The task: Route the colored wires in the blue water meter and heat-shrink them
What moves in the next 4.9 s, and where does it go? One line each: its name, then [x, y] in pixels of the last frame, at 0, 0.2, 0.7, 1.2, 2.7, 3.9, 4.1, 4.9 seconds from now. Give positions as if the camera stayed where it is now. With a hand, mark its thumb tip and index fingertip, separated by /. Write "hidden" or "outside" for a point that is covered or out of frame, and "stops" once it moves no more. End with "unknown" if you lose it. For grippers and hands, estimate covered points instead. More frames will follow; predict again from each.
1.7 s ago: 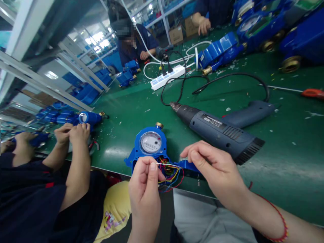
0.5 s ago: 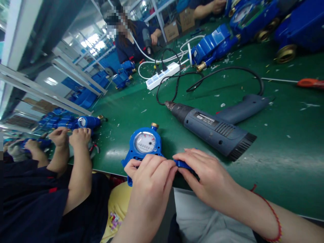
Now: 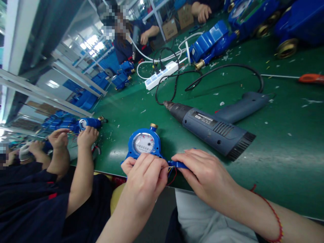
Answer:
bundle of colored wires: [171, 173] [169, 173] [169, 173] [165, 173] [163, 172] [156, 176] [155, 177] [166, 173]
left hand: [163, 164]/[167, 171] [158, 164]/[163, 171] [164, 166]/[168, 168] [160, 167]/[166, 172] [156, 165]/[161, 170] [142, 166]/[149, 170] [151, 171]/[155, 174] [159, 167]/[164, 165]
right hand: [181, 165]/[172, 162] [181, 165]/[172, 162] [177, 169]/[169, 167] [171, 165]/[170, 170] [171, 163]/[170, 171] [175, 164]/[167, 168] [156, 171]/[155, 175] [198, 143]/[188, 144]

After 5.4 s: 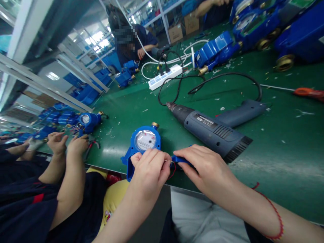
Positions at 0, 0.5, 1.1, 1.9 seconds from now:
bundle of colored wires: [171, 167] [162, 168] [163, 171] [163, 168]
left hand: [166, 159]/[170, 166] [146, 157]/[149, 162] [154, 162]/[157, 166] [157, 177]/[161, 176]
right hand: [181, 161]/[174, 157] [181, 161]/[175, 156] [176, 156]/[177, 158] [264, 116]/[231, 110]

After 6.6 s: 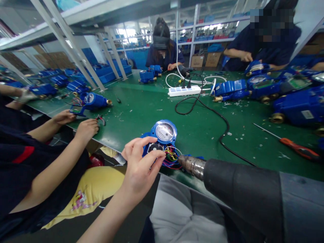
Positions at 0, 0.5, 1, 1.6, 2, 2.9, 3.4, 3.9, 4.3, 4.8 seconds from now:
dark gray heat gun: hidden hidden [256, 160] [222, 141] stops
left hand: [159, 153]/[163, 156] [159, 153]/[163, 156] [159, 154]/[164, 157] [162, 158]/[166, 160] [166, 160]/[168, 165] [164, 161]/[166, 167] [161, 160]/[164, 167] [160, 161]/[163, 166] stops

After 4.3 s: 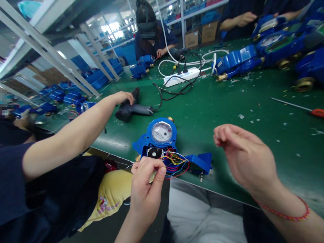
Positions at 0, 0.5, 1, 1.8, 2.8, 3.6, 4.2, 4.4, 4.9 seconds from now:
bundle of colored wires: [175, 164] [174, 163] [174, 163] [171, 164] [173, 163] [173, 164] [175, 161] [179, 160] [180, 160]
left hand: [162, 166]/[166, 174] [162, 168]/[166, 174] [161, 167]/[167, 170] [165, 167]/[169, 171] [167, 163]/[170, 166] [164, 165]/[167, 170] [166, 161]/[170, 164] [175, 157]/[178, 157] [176, 158]/[183, 157]
right hand: [221, 130]/[223, 144] [186, 155]/[183, 163] [192, 153]/[187, 154] [181, 157]/[180, 160] [179, 146]/[179, 153] [198, 134]/[199, 142] [185, 158]/[183, 159] [184, 159]/[183, 160] [183, 157]/[181, 162]

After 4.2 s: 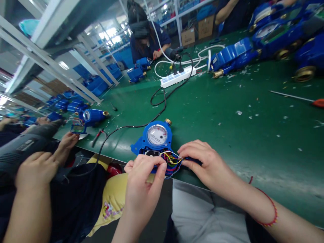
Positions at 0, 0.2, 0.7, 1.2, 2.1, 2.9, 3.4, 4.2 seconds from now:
left hand: [163, 163]/[166, 166] [170, 160]/[173, 159] [173, 160]/[179, 159] [173, 156]/[176, 162] [167, 150]/[170, 156] [165, 159]/[169, 162] [165, 161]/[170, 163] [161, 161]/[165, 168]
right hand: [182, 160]/[179, 161] [181, 161]/[179, 161] [179, 159]/[178, 163] [179, 161]/[180, 161] [179, 156]/[179, 160] [182, 153]/[178, 154] [172, 157]/[173, 163] [174, 150]/[174, 158]

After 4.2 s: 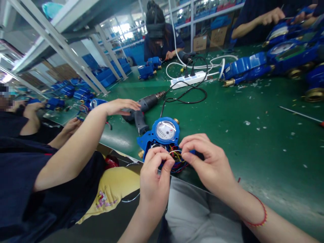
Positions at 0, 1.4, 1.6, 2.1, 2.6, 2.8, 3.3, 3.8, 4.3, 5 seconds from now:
left hand: [169, 157]/[174, 165] [165, 150]/[167, 155] [167, 150]/[168, 157] [170, 157]/[170, 161] [169, 156]/[169, 161] [170, 156]/[170, 162] [170, 157]/[170, 168] [170, 155]/[171, 163] [171, 156]/[172, 161] [167, 158]/[173, 161]
right hand: [185, 148]/[185, 156] [183, 168]/[182, 170] [183, 161]/[178, 161] [175, 153]/[172, 159] [190, 144]/[189, 151] [178, 153]/[175, 159] [175, 155]/[174, 160] [188, 139]/[191, 148] [178, 154]/[177, 159] [177, 159]/[177, 163]

